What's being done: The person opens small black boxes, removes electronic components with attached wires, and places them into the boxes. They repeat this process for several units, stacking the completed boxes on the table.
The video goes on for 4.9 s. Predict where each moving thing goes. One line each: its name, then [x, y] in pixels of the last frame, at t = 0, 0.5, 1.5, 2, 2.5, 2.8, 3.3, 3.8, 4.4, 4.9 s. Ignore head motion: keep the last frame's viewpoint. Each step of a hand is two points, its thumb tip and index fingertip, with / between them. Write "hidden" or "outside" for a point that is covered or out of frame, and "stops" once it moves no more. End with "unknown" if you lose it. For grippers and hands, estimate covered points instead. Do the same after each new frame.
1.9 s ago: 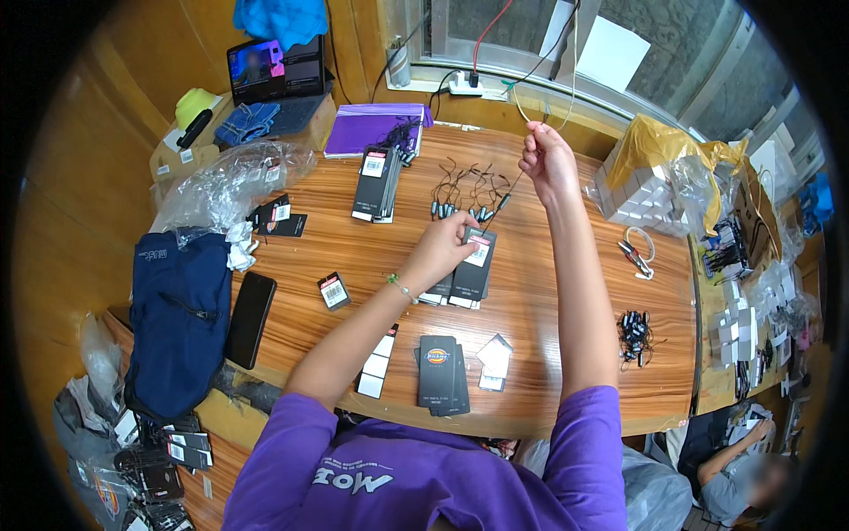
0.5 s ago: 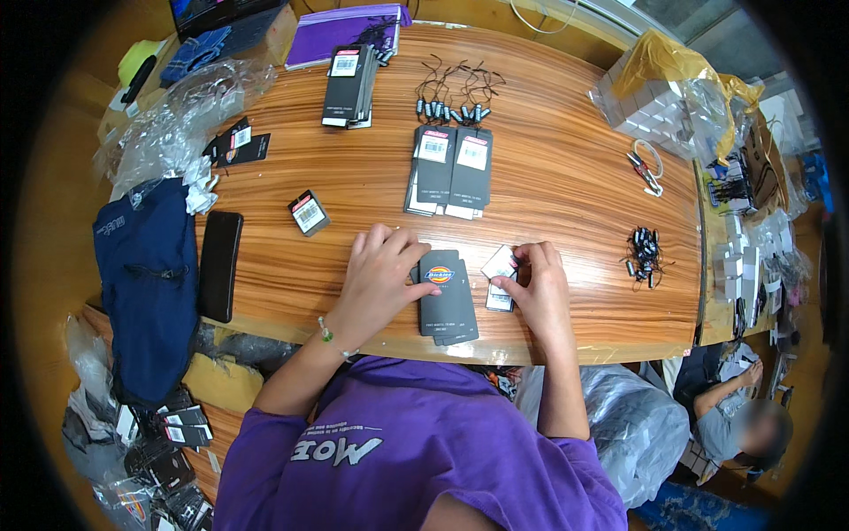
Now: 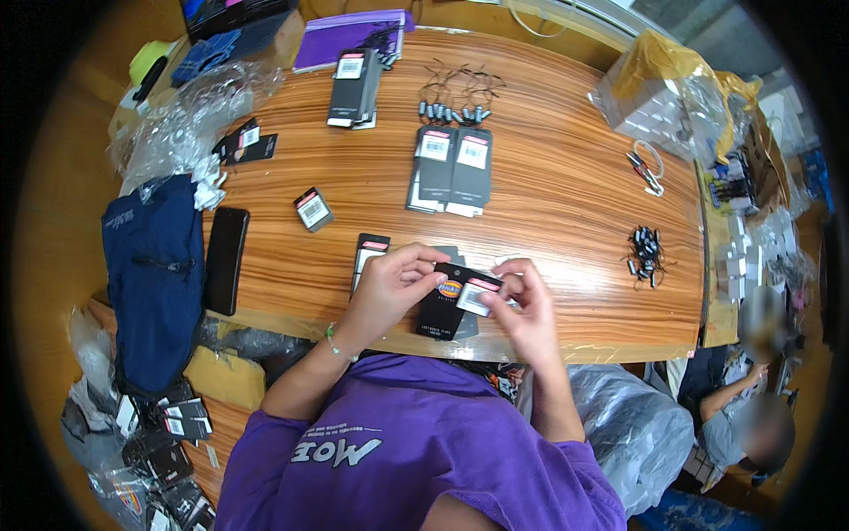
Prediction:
dark hang tag set with logo and barcode: [448, 300] [450, 294] [507, 287] [493, 296] [476, 221] [476, 223] [476, 225] [478, 223] [447, 183] [487, 241]
black string with seal fastener: hidden [633, 265] [519, 228] [515, 244] [545, 209] [500, 226] [487, 224] hidden hidden [527, 203]
left hand: [440, 281]/[444, 262] [443, 275]/[446, 251] [499, 266]/[508, 253] [496, 274]/[503, 263] [463, 222]/[469, 199] [465, 222]/[468, 206] [472, 232]/[475, 215] [478, 242]/[482, 232] [465, 242]/[480, 230] [470, 222]/[470, 213]
right hand: [482, 295]/[493, 272] [623, 267]/[625, 265] [524, 233]/[533, 235] [555, 208]/[560, 203] [549, 214]/[561, 204] [498, 228]/[509, 214] [492, 232]/[505, 211] [496, 229]/[517, 204] [501, 226]/[498, 212] [605, 153]/[593, 149]

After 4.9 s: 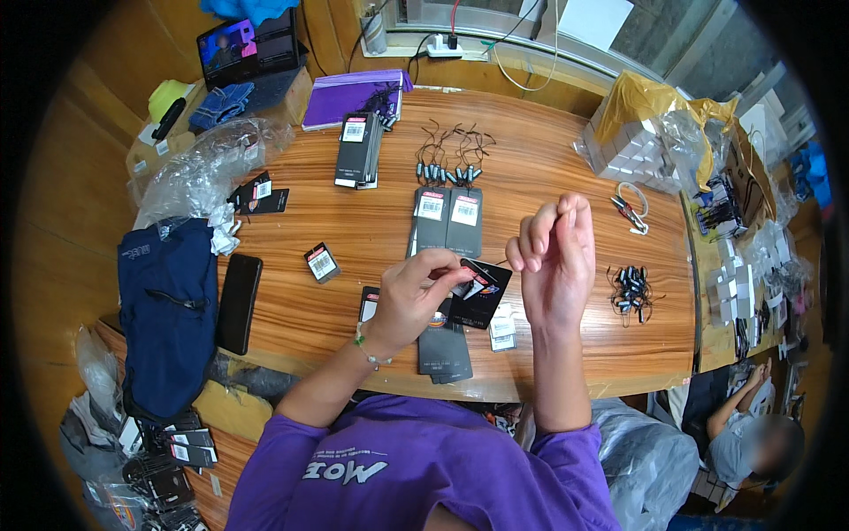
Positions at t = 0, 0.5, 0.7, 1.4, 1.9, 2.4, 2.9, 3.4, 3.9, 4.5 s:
dark hang tag set with logo and barcode: [478, 293] [469, 257] [449, 241] [425, 251] [424, 244] [432, 252] [431, 260] [437, 233] [427, 225] [430, 221]
black string with seal fastener: [509, 260] [495, 227] [492, 209] [433, 218] [433, 224] [438, 232] [432, 214] [480, 160] [449, 155] [439, 161]
left hand: [462, 277]/[462, 269] [465, 261]/[454, 245] [436, 241]/[436, 226] [415, 223]/[415, 205] [418, 230]/[420, 216] [422, 233]/[427, 221] [421, 214]/[420, 199] [432, 225]/[422, 178] [425, 211]/[422, 186] [427, 237]/[417, 200]
right hand: [577, 210]/[566, 208] [563, 157]/[549, 150] [519, 169]/[513, 156] [445, 220]/[445, 199] [448, 224]/[448, 210] [444, 222]/[439, 204] [437, 209]/[425, 216] [472, 154]/[451, 170] [485, 79]/[472, 88] [455, 97]/[450, 106]

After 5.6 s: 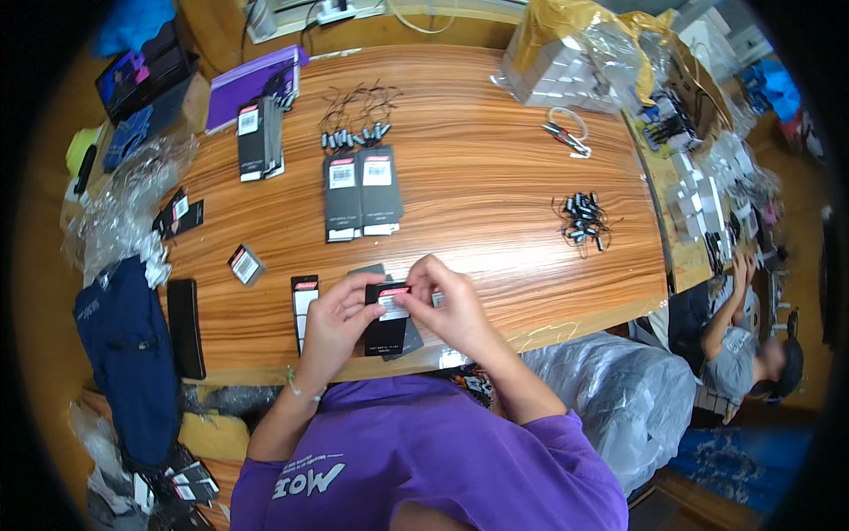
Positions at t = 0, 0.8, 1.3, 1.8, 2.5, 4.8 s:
dark hang tag set with logo and barcode: [342, 190] [342, 190] [331, 192] [304, 181] [349, 186] [346, 187]
dark hang tag set with logo and barcode: [386, 319] [391, 315] [432, 296] [436, 293] [437, 292] [467, 268]
left hand: [383, 303]/[383, 276] [389, 295]/[388, 265] [325, 172]/[313, 158] [298, 157]/[309, 146] [346, 161]/[341, 139] [141, 416]/[100, 373]
right hand: [405, 297]/[419, 285] [411, 290]/[419, 278] [443, 266]/[452, 257] [448, 264]/[456, 254] [453, 261]/[462, 250] [487, 233]/[490, 227]

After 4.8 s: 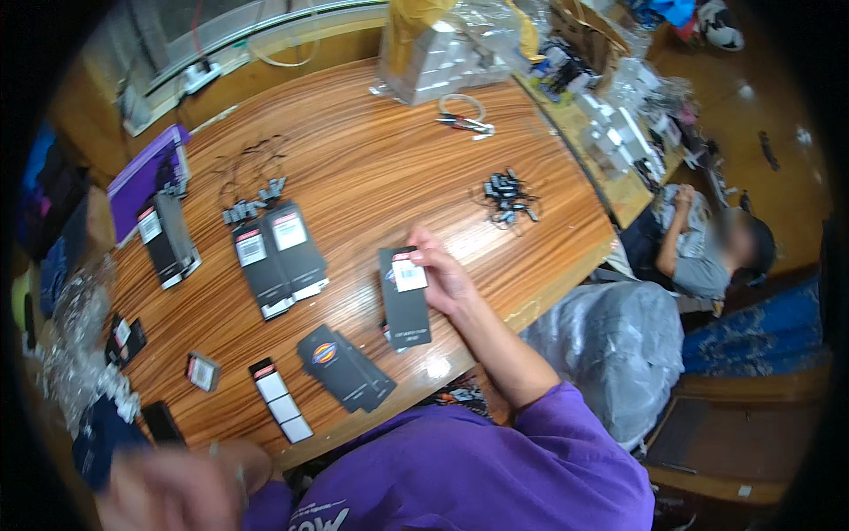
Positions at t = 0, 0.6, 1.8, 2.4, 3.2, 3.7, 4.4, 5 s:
dark hang tag set with logo and barcode: [405, 297] [378, 311] [418, 312] [389, 291] [355, 281] [348, 280] [363, 277] [357, 270]
black string with seal fastener: hidden hidden [470, 215] [384, 255] [410, 249] [380, 312] [382, 308] [364, 294]
left hand: outside [372, 291]/[373, 265] [410, 301]/[415, 290] [380, 293]/[383, 277] [346, 281]/[348, 262] [345, 280]/[340, 259] [351, 292]/[355, 273] [354, 288]/[353, 268]
right hand: [412, 255]/[413, 246] [387, 282]/[391, 266] [483, 204]/[477, 191] [395, 247]/[403, 237] [441, 211]/[439, 190] [371, 274]/[368, 249] [374, 278]/[378, 245] [369, 273]/[371, 247]

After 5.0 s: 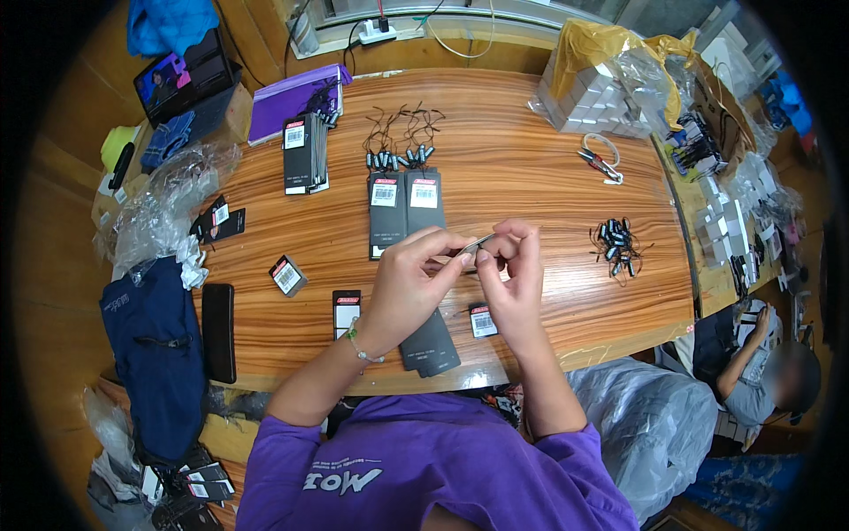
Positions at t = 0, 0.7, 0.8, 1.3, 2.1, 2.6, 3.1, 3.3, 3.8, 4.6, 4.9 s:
dark hang tag set with logo and barcode: [475, 246] [478, 241] [479, 240] [472, 243] [475, 249] [479, 254] [473, 226] [485, 236] [437, 227] [424, 240] [431, 244]
narrow tag with white panels: [348, 321] [348, 321] [348, 321] [348, 321] [348, 321] [348, 321] [348, 321] [347, 333] [340, 319] [386, 240] [380, 242]
black string with seal fastener: [472, 269] [468, 283] [472, 282] [468, 282] [477, 276] [503, 225] [525, 160] [522, 169] [456, 199] hidden hidden
left hand: [467, 260]/[473, 242] [465, 259]/[475, 244] [465, 258]/[473, 244] [460, 251]/[464, 233] [460, 255]/[468, 242] [458, 256]/[470, 235] [345, 314]/[341, 279] [349, 330]/[344, 290] [338, 298]/[334, 279] [388, 216]/[382, 195] [386, 219]/[382, 196]
right hand: [483, 253]/[494, 231] [486, 249]/[501, 231] [486, 249]/[500, 233] [471, 249]/[484, 223] [480, 246]/[481, 237] [564, 169]/[552, 171] [553, 134]/[550, 96] [543, 138]/[536, 98] [462, 186]/[451, 140] [416, 197]/[414, 165] [416, 202]/[414, 170]

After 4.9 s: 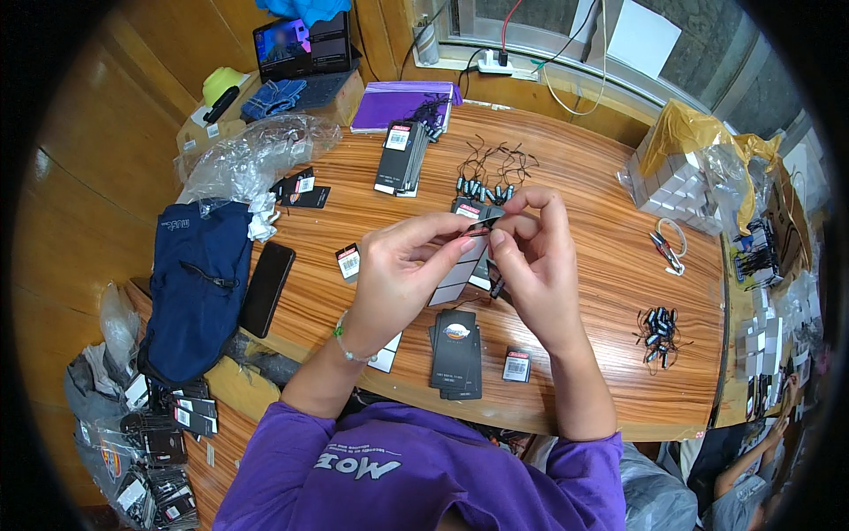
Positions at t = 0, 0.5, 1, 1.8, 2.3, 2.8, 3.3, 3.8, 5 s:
dark hang tag set with logo and barcode: [499, 279] [467, 268] [458, 277] [489, 255] [473, 254] [471, 257] [467, 281] [472, 266] [471, 274]
narrow tag with white panels: [459, 263] [446, 207] [433, 199] [493, 252] [475, 259] [473, 259] hidden hidden [463, 316]
black string with seal fastener: hidden [480, 255] [474, 259] [532, 240] [484, 216] [480, 227] [483, 250] [480, 239] [530, 189]
left hand: [467, 244]/[470, 222] [461, 239]/[480, 220] [452, 251]/[472, 240] [489, 247]/[492, 227] [468, 227]/[467, 204] [468, 233]/[469, 216] [468, 250]/[475, 239] [470, 246]/[469, 228] [478, 250]/[481, 214]
right hand: [498, 238]/[505, 209] [500, 219]/[491, 200] [502, 209]/[493, 215] [587, 188]/[576, 175] [493, 226]/[500, 207] [492, 239]/[498, 215] [490, 258]/[496, 233] [482, 243]/[486, 205] [526, 191]/[503, 194]

